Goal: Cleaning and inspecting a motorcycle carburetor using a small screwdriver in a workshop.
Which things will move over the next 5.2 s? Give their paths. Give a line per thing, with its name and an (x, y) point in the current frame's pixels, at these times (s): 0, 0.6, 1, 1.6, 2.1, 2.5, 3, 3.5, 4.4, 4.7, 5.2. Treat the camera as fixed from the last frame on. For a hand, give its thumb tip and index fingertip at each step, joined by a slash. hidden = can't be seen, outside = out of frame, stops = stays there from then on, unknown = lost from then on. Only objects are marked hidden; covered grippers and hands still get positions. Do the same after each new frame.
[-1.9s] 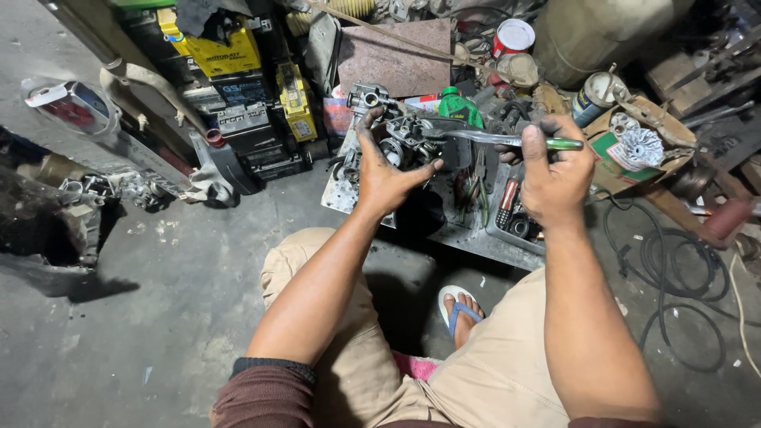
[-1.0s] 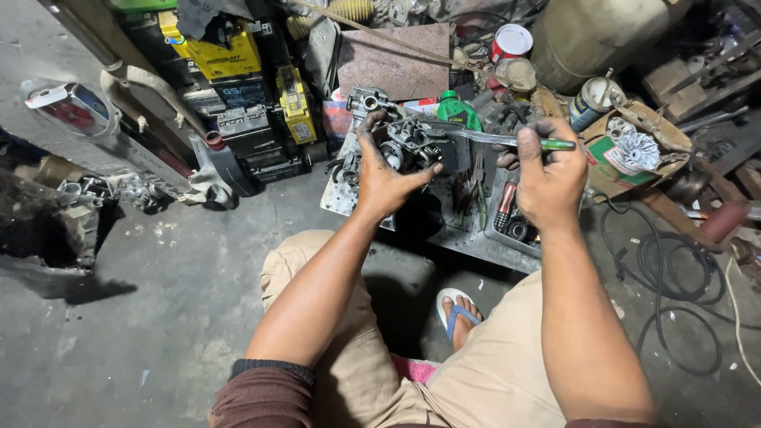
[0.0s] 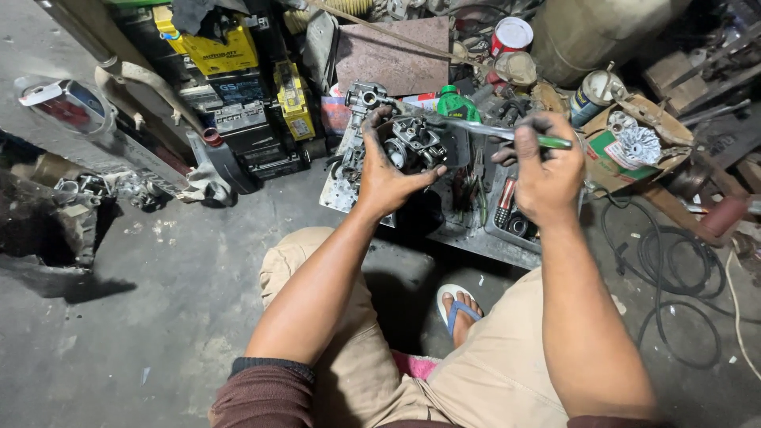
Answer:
grey metal carburetor: (411, 141) (414, 144) (411, 142) (410, 142) (406, 141) (410, 142) (410, 142) (405, 141) (396, 138) stops
left hand: (440, 167)/(383, 106) (442, 174)/(387, 108) (439, 167)/(382, 105) (438, 167)/(380, 106) (435, 164)/(374, 104) (438, 166)/(378, 106) (436, 165)/(377, 106) (432, 161)/(373, 106) (396, 131)/(374, 123) (376, 121)/(379, 124) (368, 114)/(386, 121)
right hand: (524, 127)/(520, 127) (524, 123)/(522, 124) (528, 124)/(523, 125) (543, 124)/(532, 129) (532, 122)/(525, 127) (509, 126)/(504, 131) (522, 126)/(517, 130) (520, 130)/(515, 132) (509, 133)/(506, 135) (499, 137)/(494, 137) (494, 138)/(487, 133)

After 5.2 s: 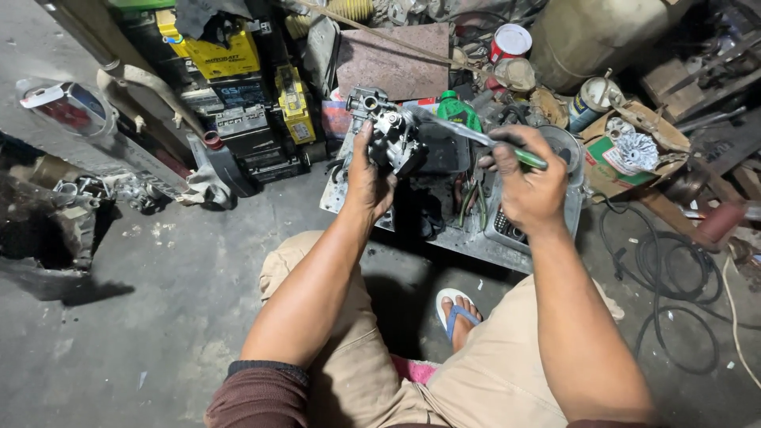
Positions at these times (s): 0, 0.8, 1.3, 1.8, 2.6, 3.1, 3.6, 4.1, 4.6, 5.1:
grey metal carburetor: (394, 140) (394, 147) (410, 153) (401, 158) (410, 164) (391, 151) (391, 149) (389, 141) (382, 144) (385, 151)
green-handled toothbrush: (479, 138) (495, 142) (501, 144) (509, 143) (513, 152) (500, 135) (464, 155) (470, 155) (484, 137) (460, 147)
left hand: (371, 119)/(388, 126) (363, 124)/(396, 125) (408, 163)/(392, 133) (369, 134)/(399, 134) (398, 167)/(386, 138) (357, 125)/(393, 126) (351, 124)/(394, 125) (352, 119)/(384, 124) (337, 136)/(380, 135) (339, 128)/(385, 127)
right hand: (496, 144)/(489, 139) (530, 122)/(514, 135) (535, 120)/(520, 142) (555, 129)/(537, 142) (588, 118)/(537, 148) (552, 121)/(519, 131) (464, 150)/(461, 156) (486, 143)/(471, 156) (498, 139)/(497, 135) (477, 151)/(476, 148)

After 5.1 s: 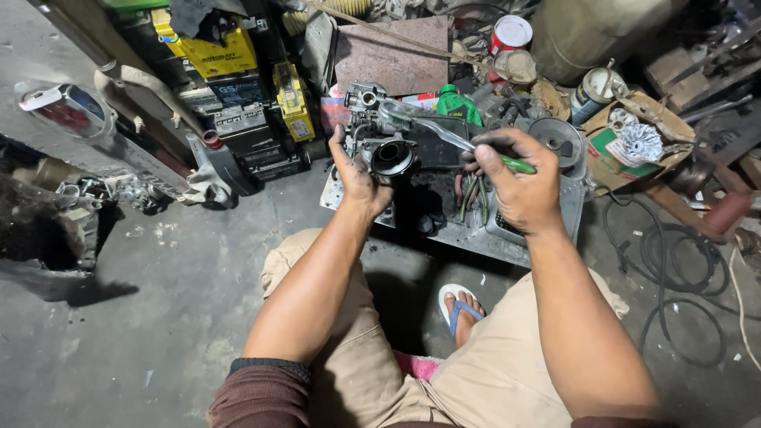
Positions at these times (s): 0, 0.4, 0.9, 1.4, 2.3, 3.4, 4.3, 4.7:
grey metal carburetor: (383, 147) (382, 146) (382, 147) (384, 146) (387, 141) (405, 140) (391, 138) (390, 139)
green-handled toothbrush: (459, 141) (454, 147) (453, 147) (462, 146) (477, 135) (480, 139) (483, 155) (478, 152)
left hand: (336, 125)/(383, 123) (334, 124)/(384, 123) (337, 124)/(381, 123) (341, 122)/(387, 123) (346, 120)/(365, 121) (409, 148)/(379, 128) (378, 129)/(364, 142) (377, 129)/(363, 145)
right hand: (476, 146)/(475, 142) (467, 156)/(468, 148) (465, 157)/(466, 147) (477, 155)/(475, 147) (491, 140)/(486, 136) (494, 142)/(487, 141) (500, 154)/(497, 152) (495, 153)/(489, 154)

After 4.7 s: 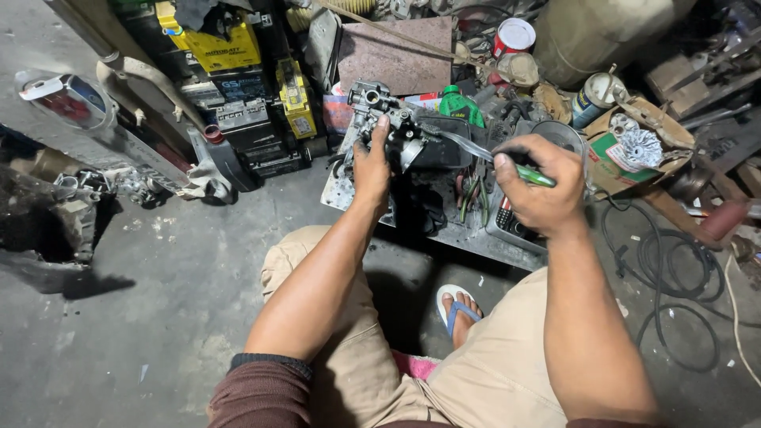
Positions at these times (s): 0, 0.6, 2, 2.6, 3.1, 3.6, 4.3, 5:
green-handled toothbrush: (483, 152) (464, 164) (466, 147) (483, 146) (487, 152) (481, 161) (470, 146) (454, 158)
right hand: (500, 153)/(494, 154) (473, 165)/(470, 163) (485, 152)/(479, 149) (510, 142)/(501, 146) (507, 146)/(500, 150) (498, 151)/(494, 156) (477, 150)/(476, 140) (449, 169)/(456, 156)

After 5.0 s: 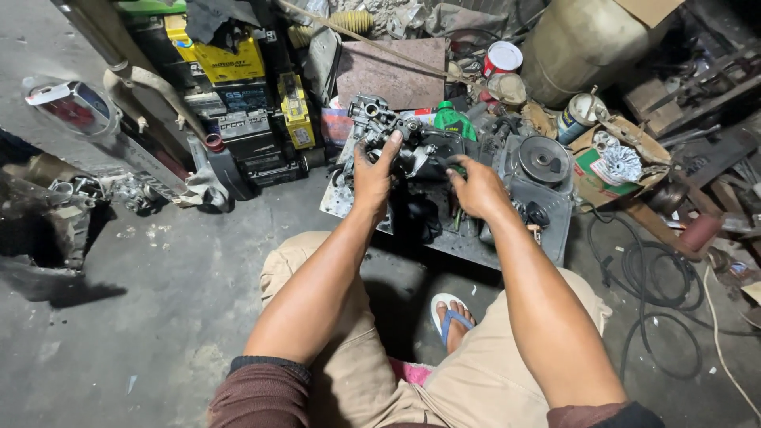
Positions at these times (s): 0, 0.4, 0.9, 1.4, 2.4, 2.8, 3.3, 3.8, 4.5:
grey metal carburetor: (397, 146) (396, 147) (397, 141) (399, 140) (404, 142) (405, 145) (409, 149) stops
green-handled toothbrush: (451, 165) (462, 156) (501, 136) (486, 141) (491, 139) (489, 143) (482, 143) (494, 140) (503, 142)
left hand: (386, 141)/(366, 144) (391, 139)/(368, 140) (406, 138)/(374, 132) (410, 142)/(374, 131) (422, 147)/(373, 130) (426, 150)/(379, 127) (430, 154)/(386, 128) (422, 147)/(387, 130) (416, 156)/(392, 137)
right hand: (447, 175)/(453, 163) (459, 172)/(458, 159) (526, 130)/(530, 133) (502, 142)/(500, 142) (505, 140)/(500, 140) (509, 143)/(503, 142) (500, 144)/(496, 143) (514, 137)/(507, 137) (528, 137)/(518, 137)

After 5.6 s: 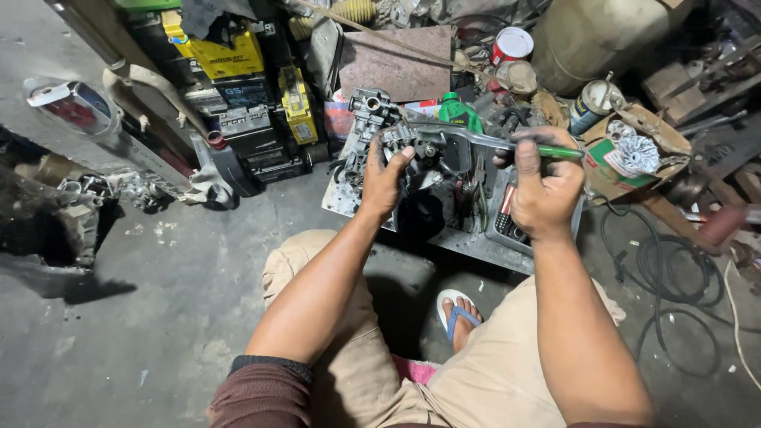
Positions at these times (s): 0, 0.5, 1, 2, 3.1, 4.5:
green-handled toothbrush: (499, 144) (501, 145) (498, 145) (480, 153) (493, 148) (485, 153)
left hand: (408, 150)/(387, 131) (410, 151)/(392, 133) (407, 152)/(386, 134) (416, 154)/(389, 130) (429, 155)/(391, 126) (433, 162)/(401, 131)
right hand: (525, 139)/(516, 140) (525, 140)/(518, 141) (520, 141)/(514, 143) (496, 153)/(495, 152) (511, 145)/(504, 147) (512, 140)/(507, 143)

